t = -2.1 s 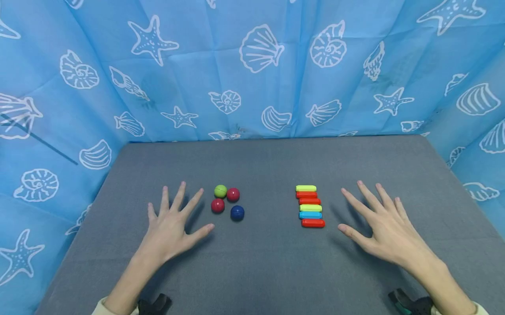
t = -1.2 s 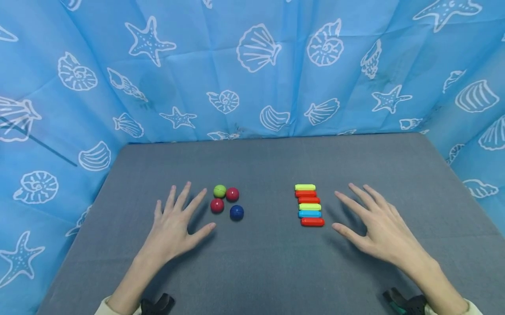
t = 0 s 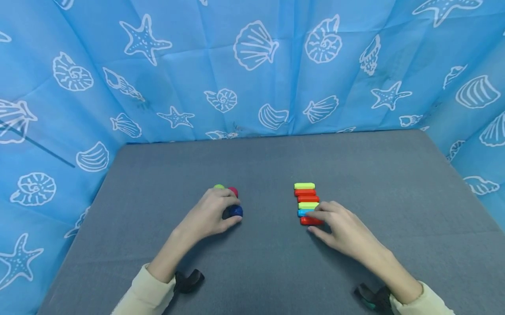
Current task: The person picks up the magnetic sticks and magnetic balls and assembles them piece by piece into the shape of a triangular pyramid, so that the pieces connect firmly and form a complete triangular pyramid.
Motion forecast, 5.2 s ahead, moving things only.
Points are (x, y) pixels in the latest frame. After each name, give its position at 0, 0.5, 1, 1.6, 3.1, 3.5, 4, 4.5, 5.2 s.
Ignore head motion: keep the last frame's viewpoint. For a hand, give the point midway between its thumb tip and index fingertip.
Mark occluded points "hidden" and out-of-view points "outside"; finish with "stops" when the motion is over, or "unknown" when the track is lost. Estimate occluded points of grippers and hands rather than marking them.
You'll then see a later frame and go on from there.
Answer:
dark blue magnetic ball: (236, 212) (237, 217) (237, 224) (242, 227) (253, 233) (249, 237) (244, 237) (231, 237) (225, 238)
red magnetic stick: (311, 221) (311, 225) (311, 228) (305, 231) (273, 234) (269, 237) (264, 236) (249, 232) (243, 233)
left hand: (246, 213) (247, 220) (246, 228) (253, 230) (267, 238) (267, 241) (261, 241) (248, 240) (241, 241)
right hand: (313, 226) (312, 229) (311, 232) (304, 235) (271, 238) (267, 241) (264, 239) (259, 214) (241, 193)

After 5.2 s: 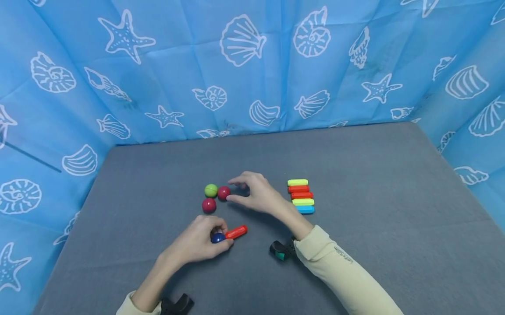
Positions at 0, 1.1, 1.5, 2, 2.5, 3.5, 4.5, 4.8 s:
dark blue magnetic ball: (218, 238) (219, 237) (223, 236) (220, 235) (220, 233) (225, 252) (251, 255) (260, 262)
red magnetic stick: (236, 233) (236, 231) (237, 229) (235, 226) (235, 223) (236, 227) (242, 239) (248, 246)
crimson magnetic ball: (223, 193) (234, 195) (244, 196) (248, 199) (249, 206) (243, 214) (231, 218) (234, 228)
left hand: (235, 240) (235, 240) (238, 238) (238, 234) (239, 232) (250, 217) (243, 222) (247, 232)
right hand: (233, 192) (234, 197) (244, 198) (249, 202) (251, 207) (246, 211) (291, 210) (297, 213)

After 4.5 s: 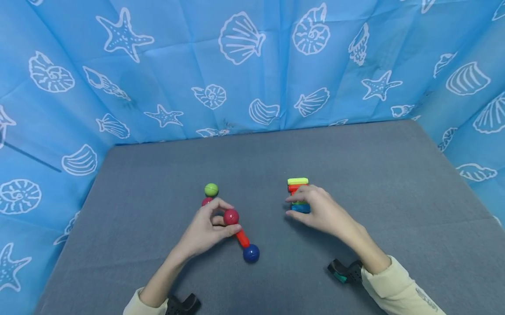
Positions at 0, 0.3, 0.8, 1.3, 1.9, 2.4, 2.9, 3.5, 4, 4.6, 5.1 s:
dark blue magnetic ball: (251, 254) (260, 261) (269, 260) (272, 262) (275, 258) (276, 258) (275, 257) (279, 248) (279, 254) (279, 246) (279, 245)
red magnetic stick: (242, 238) (248, 245) (253, 247) (256, 249) (258, 247) stops
crimson magnetic ball: (231, 217) (234, 227) (238, 233) (240, 235) (241, 235) (241, 236) (241, 235) (240, 236) (241, 238) stops
light blue magnetic stick: (301, 208) (301, 209) (302, 213) (293, 213) (270, 219) (258, 225) (257, 226) (256, 226) (255, 226) (252, 224) (250, 227)
left hand: (243, 221) (247, 231) (248, 236) (250, 238) (251, 239) (251, 239) (252, 239) (253, 242) stops
right hand: (291, 208) (297, 212) (301, 217) (293, 218) (270, 225) (258, 232) (258, 232) (258, 231) (257, 230) (291, 203) (303, 209)

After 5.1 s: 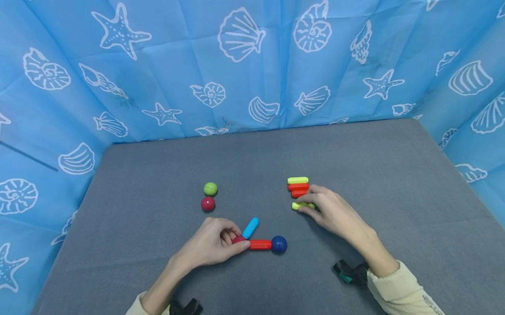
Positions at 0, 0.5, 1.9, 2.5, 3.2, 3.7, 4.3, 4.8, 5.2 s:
crimson magnetic ball: (238, 241) (238, 243) (241, 245) (242, 243) (242, 248) (242, 249) (243, 256) stops
neon yellow magnetic stick: (302, 206) (300, 210) (269, 228) (271, 225) (272, 230) (272, 230) (268, 229) stops
crimson magnetic ball: (208, 204) (208, 204) (208, 204) (208, 204) (208, 204) (208, 204) (215, 209) (235, 214) (247, 215)
left hand: (250, 243) (250, 247) (253, 246) (252, 247) (221, 208) (215, 206) (222, 212) (243, 215) (255, 216)
right hand: (303, 209) (299, 215) (269, 231) (270, 229) (277, 242) (280, 248) stops

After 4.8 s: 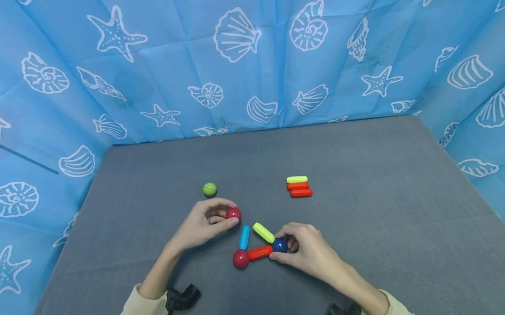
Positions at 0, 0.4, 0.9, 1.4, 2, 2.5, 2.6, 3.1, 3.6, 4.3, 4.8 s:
red magnetic stick: (260, 253) (260, 253) (260, 252) (260, 254) (258, 251) (258, 250) (258, 250) (258, 246) (261, 242) stops
crimson magnetic ball: (241, 259) (241, 259) (241, 258) (241, 261) (238, 255) (238, 254) (239, 254) (239, 245) (240, 241) stops
light blue magnetic stick: (245, 237) (245, 238) (245, 237) (244, 240) (248, 230) (247, 230) (247, 229) (247, 229) (249, 226) stops
neon yellow magnetic stick: (264, 233) (264, 233) (264, 233) (263, 233) (265, 231) (265, 230) (265, 230) (266, 226) stops
crimson magnetic ball: (234, 214) (246, 216) (246, 216) (249, 218) (253, 215) (253, 215) (253, 215) (254, 211) stops
red magnetic stick: (301, 192) (301, 192) (301, 192) (301, 192) (301, 192) (301, 192) (301, 192) (301, 192) (298, 194) (299, 202) (273, 195)
left hand: (241, 215) (254, 216) (255, 216) (257, 219) (254, 235) (255, 233) (255, 232) (258, 228) stops
right hand: (277, 250) (277, 249) (276, 247) (277, 250) (271, 242) (271, 242) (271, 241) (299, 204) (304, 198) (300, 204) (276, 200)

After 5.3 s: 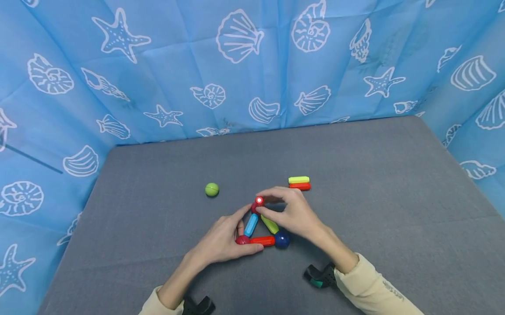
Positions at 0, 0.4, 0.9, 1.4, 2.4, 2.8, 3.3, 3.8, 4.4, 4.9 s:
dark blue magnetic ball: (282, 240) (282, 240) (282, 240) (282, 240) (282, 240) (283, 235) (284, 217) (287, 210) stops
red magnetic stick: (263, 241) (263, 241) (263, 241) (263, 241) (263, 241) (268, 248) (277, 236) (280, 228) stops
crimson magnetic ball: (242, 241) (242, 241) (242, 241) (242, 241) (242, 241) (251, 262) (270, 256) (274, 248) stops
light blue magnetic stick: (251, 225) (251, 225) (251, 225) (251, 225) (251, 225) (250, 239) (258, 237) (262, 230) stops
neon yellow magnetic stick: (270, 224) (270, 224) (270, 224) (270, 224) (270, 224) (265, 227) (266, 219) (268, 213) stops
crimson magnetic ball: (256, 209) (256, 209) (256, 209) (256, 209) (256, 209) (247, 221) (247, 221) (250, 214) stops
red magnetic stick: (259, 202) (259, 203) (259, 204) (257, 203) (257, 204) (247, 216) (247, 216) (252, 210) stops
red magnetic stick: (300, 186) (300, 186) (300, 186) (300, 186) (300, 186) (300, 188) (303, 198) (290, 194) (282, 206) (281, 206)
left hand: (263, 225) (262, 224) (263, 223) (262, 223) (260, 207) (254, 220) (255, 223) (258, 217) stops
right hand: (262, 205) (262, 207) (262, 209) (260, 207) (304, 188) (304, 192) (304, 198) (293, 199) (285, 211) (284, 211)

